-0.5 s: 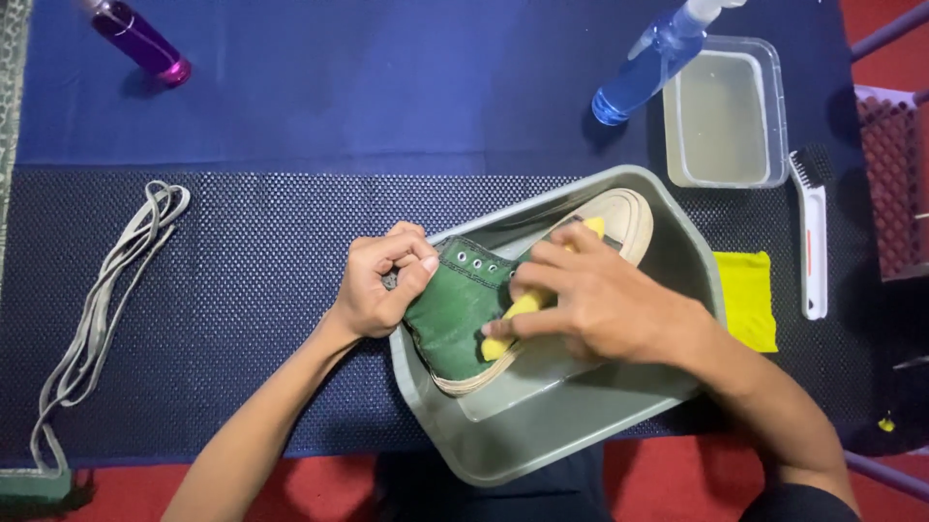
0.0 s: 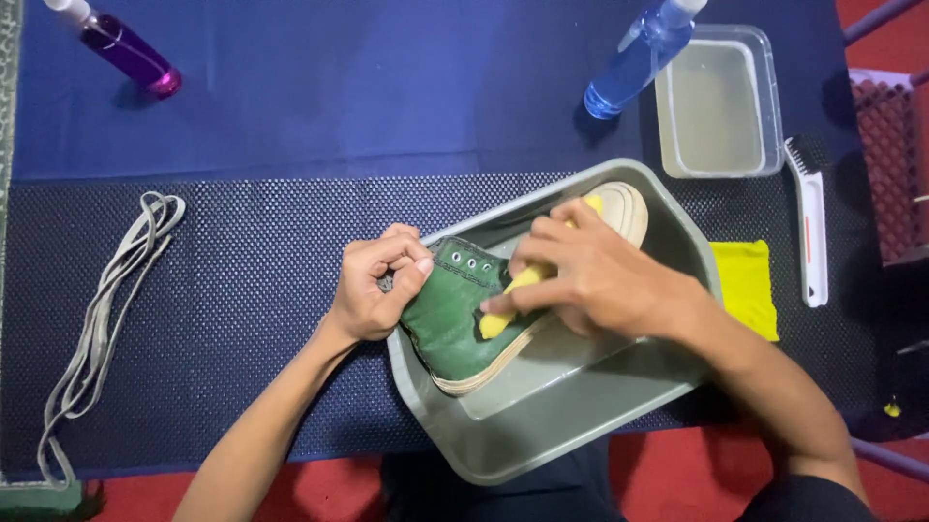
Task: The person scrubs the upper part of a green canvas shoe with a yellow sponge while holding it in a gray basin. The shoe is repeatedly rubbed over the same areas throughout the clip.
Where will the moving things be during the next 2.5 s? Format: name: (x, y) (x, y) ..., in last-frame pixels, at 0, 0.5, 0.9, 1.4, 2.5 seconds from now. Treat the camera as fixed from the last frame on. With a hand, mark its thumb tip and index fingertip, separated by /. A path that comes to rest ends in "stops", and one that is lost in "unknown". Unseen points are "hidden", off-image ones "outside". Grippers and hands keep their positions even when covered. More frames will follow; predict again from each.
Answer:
yellow scrub brush: (534, 273) (531, 263) (537, 248) (523, 255) (537, 214)
right hand: (531, 282)/(485, 304) (536, 275)/(480, 289) (524, 259)/(484, 273) (512, 266)/(470, 281) (530, 211)/(485, 229)

